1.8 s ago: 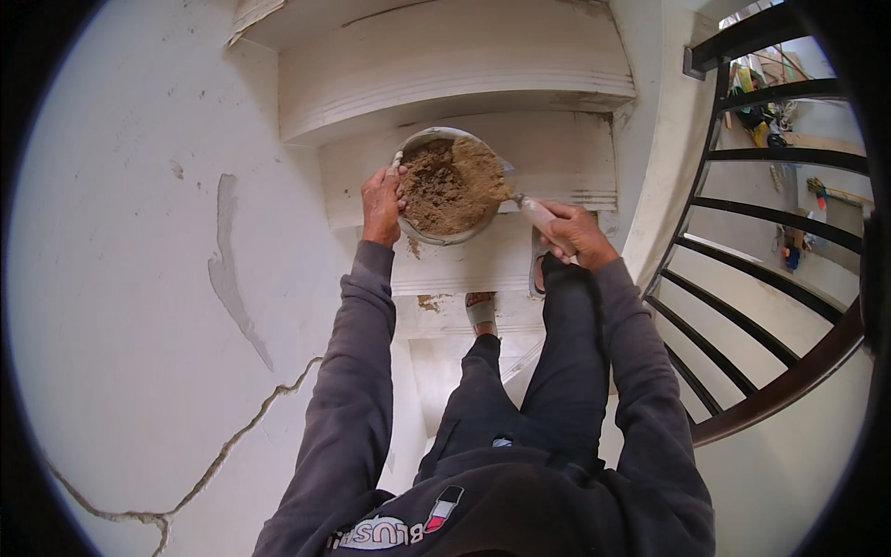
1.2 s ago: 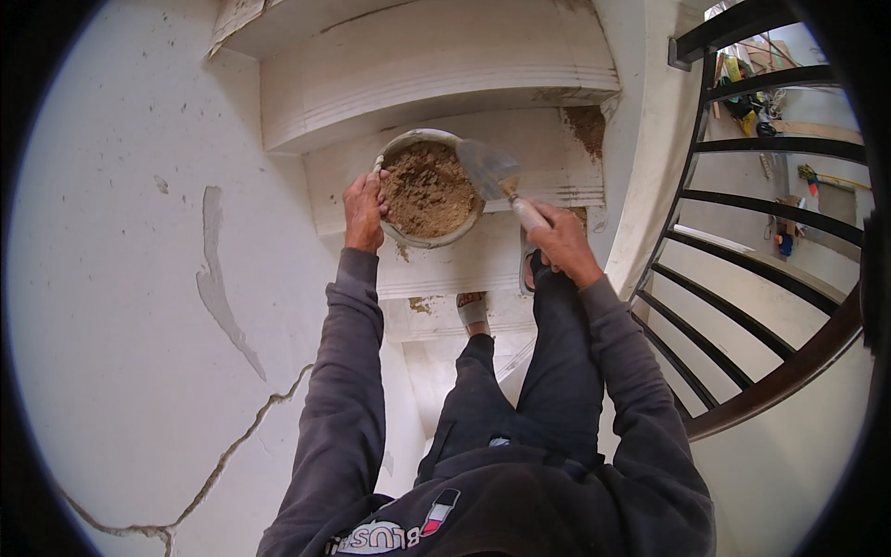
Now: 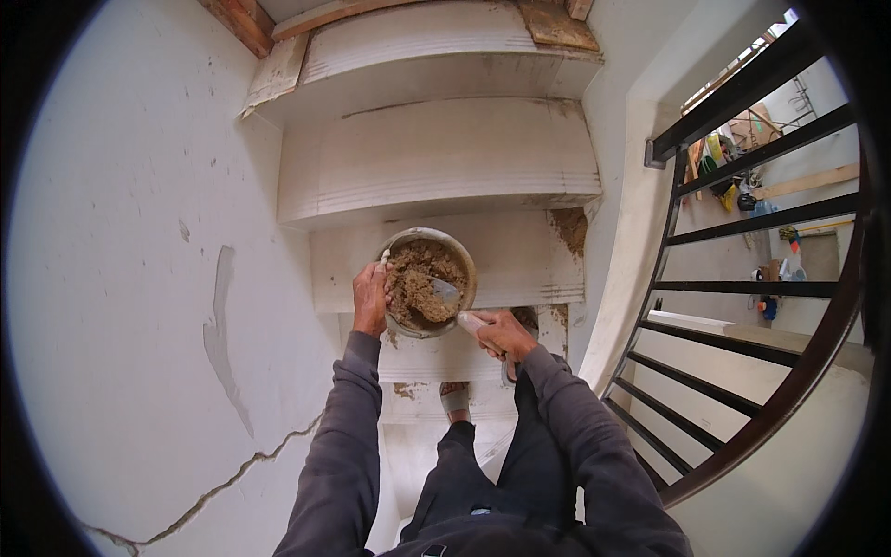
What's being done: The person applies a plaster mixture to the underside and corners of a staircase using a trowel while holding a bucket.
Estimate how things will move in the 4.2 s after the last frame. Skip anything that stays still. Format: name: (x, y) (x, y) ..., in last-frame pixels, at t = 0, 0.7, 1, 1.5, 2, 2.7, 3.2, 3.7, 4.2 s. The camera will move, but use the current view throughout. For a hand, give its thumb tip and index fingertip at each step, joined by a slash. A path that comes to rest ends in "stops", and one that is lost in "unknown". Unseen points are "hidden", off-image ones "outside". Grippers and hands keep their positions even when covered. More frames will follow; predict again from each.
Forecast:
trowel with pale handle: (454, 304) (521, 230) (461, 288) (438, 305) (456, 301) (574, 305) (566, 293) (559, 271) (575, 262)
right hand: (480, 335)/(466, 317) (544, 264)/(536, 251) (487, 321)/(484, 295) (465, 326)/(457, 304) (492, 327)/(475, 311) (583, 336)/(580, 320) (574, 323)/(572, 304) (561, 303)/(566, 280) (588, 302)/(594, 275)

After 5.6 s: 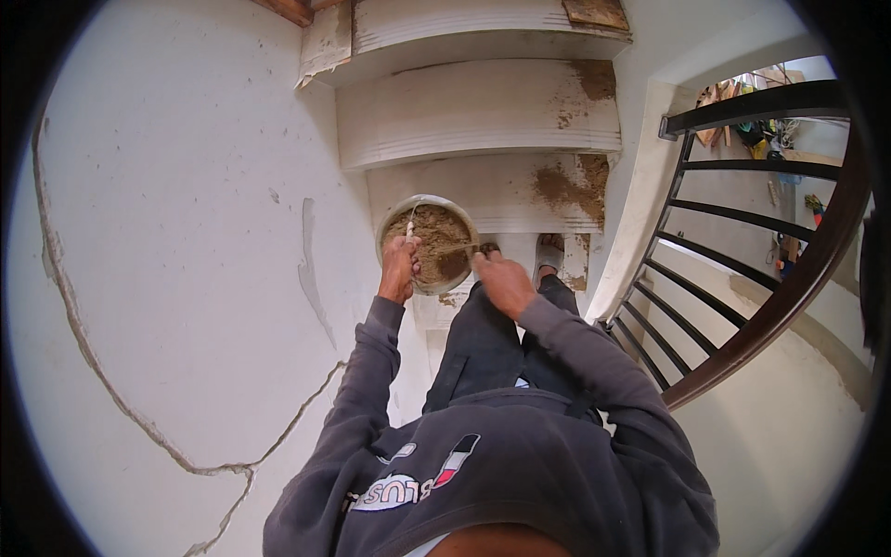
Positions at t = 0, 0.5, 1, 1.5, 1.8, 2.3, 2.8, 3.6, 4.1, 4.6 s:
white bucket of plaster mix: (429, 244) (429, 247) (414, 263) (406, 281) (407, 280) (408, 275) (404, 277) (396, 285) stops
trowel with pale handle: (462, 253) (456, 253) (437, 255) (431, 279) (431, 279) (433, 273) (428, 277) (416, 284) stops
left hand: (419, 239)/(419, 243) (398, 242)/(403, 243) (377, 263)/(380, 265) (375, 280)/(375, 283) (376, 281)/(374, 286) (375, 276)/(377, 278) (375, 276)/(376, 279) (363, 288)/(364, 292) (368, 286)/(367, 290) (365, 295)/(365, 299)
right hand: (489, 273)/(486, 262) (723, 249)/(756, 224) (800, 259)/(838, 273) stops

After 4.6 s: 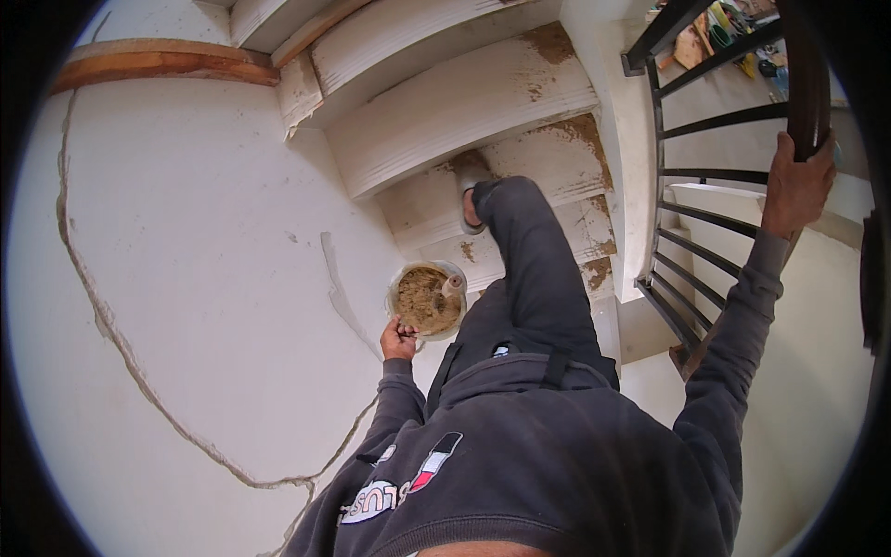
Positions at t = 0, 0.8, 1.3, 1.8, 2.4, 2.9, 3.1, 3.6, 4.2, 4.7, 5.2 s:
white bucket of plaster mix: (427, 299) (434, 316) (431, 317) (434, 331) (447, 333) (442, 321) (442, 313) (437, 293) (433, 296) stops
trowel with pale handle: (447, 291) (446, 303) (446, 305) (445, 315) (454, 317) (454, 304) (451, 299) (450, 280) (450, 284) stops
left hand: (397, 316)/(397, 320) (401, 334)/(404, 339) (400, 337)/(402, 342) (405, 353)/(408, 356) (415, 358)/(422, 359) (414, 341)/(416, 347) (410, 335)/(414, 338) (403, 314)/(408, 317) (399, 314)/(403, 319) stops

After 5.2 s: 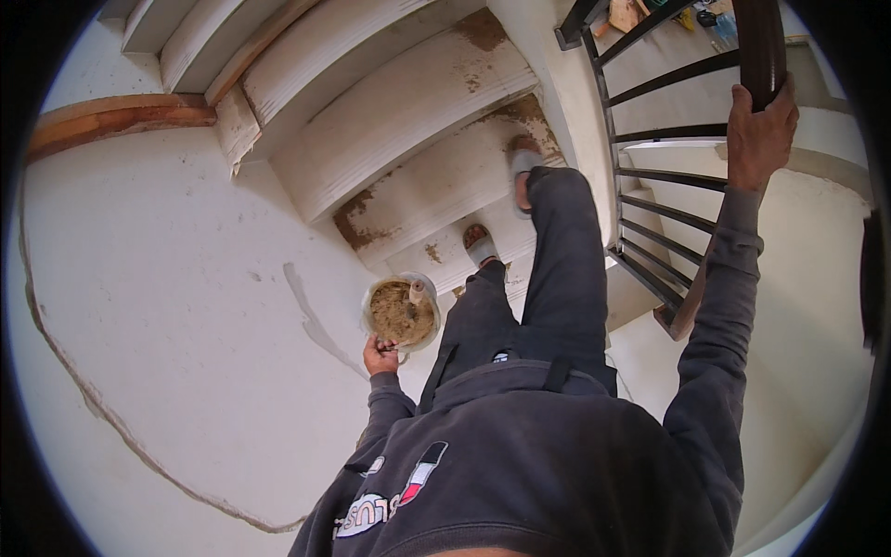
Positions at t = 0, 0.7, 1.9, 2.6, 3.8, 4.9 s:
white bucket of plaster mix: (401, 312) (391, 313) (398, 295) (358, 280) (317, 248) (303, 251)
trowel with pale handle: (415, 298) (410, 300) (414, 274) (371, 257) (334, 220) (323, 230)
left hand: (369, 334)/(374, 337) (358, 335)/(363, 337) (371, 316)/(374, 317) (329, 313)/(333, 320) (283, 273)/(284, 278) (266, 275)/(267, 279)

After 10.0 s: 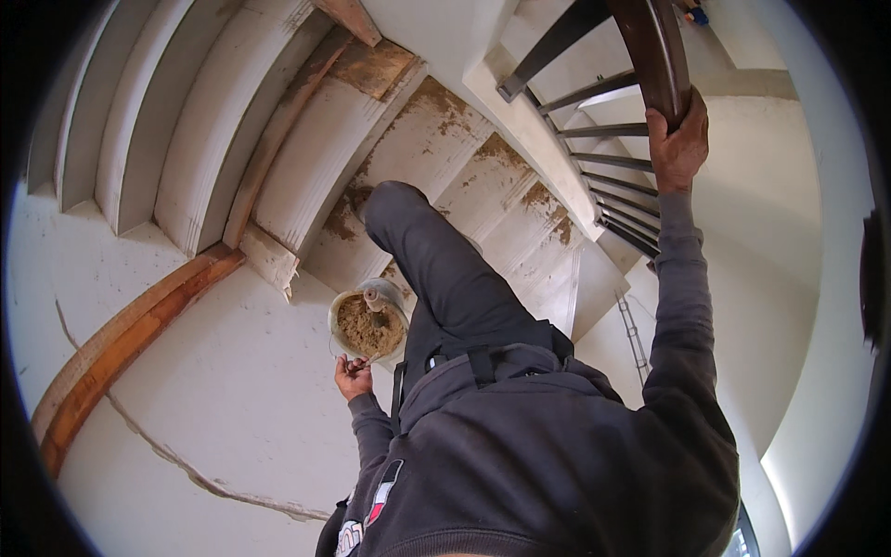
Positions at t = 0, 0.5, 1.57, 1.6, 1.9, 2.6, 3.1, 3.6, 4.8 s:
white bucket of plaster mix: (369, 323) (368, 325) (362, 310) (361, 311) (361, 314) (350, 287) (349, 271) (352, 265) (360, 257)
trowel with pale handle: (374, 304) (377, 305) (375, 288) (376, 288) (376, 290) (375, 268) (370, 251) (365, 170) (464, 114)
left hand: (337, 357)/(343, 358) (340, 354)/(345, 358) (337, 337)/(341, 342) (337, 338)/(341, 342) (337, 336)/(341, 337) (333, 310)/(337, 307) (334, 284)/(334, 285) (339, 274)/(339, 275) (341, 281)/(346, 278)
right hand: (650, 105)/(691, 86) (653, 106)/(692, 86) (657, 104)/(694, 86) (657, 103)/(694, 86) (663, 102)/(693, 83) (387, 250)/(389, 245) (403, 243)/(408, 228) (434, 218)/(427, 209) (475, 148)/(488, 140)

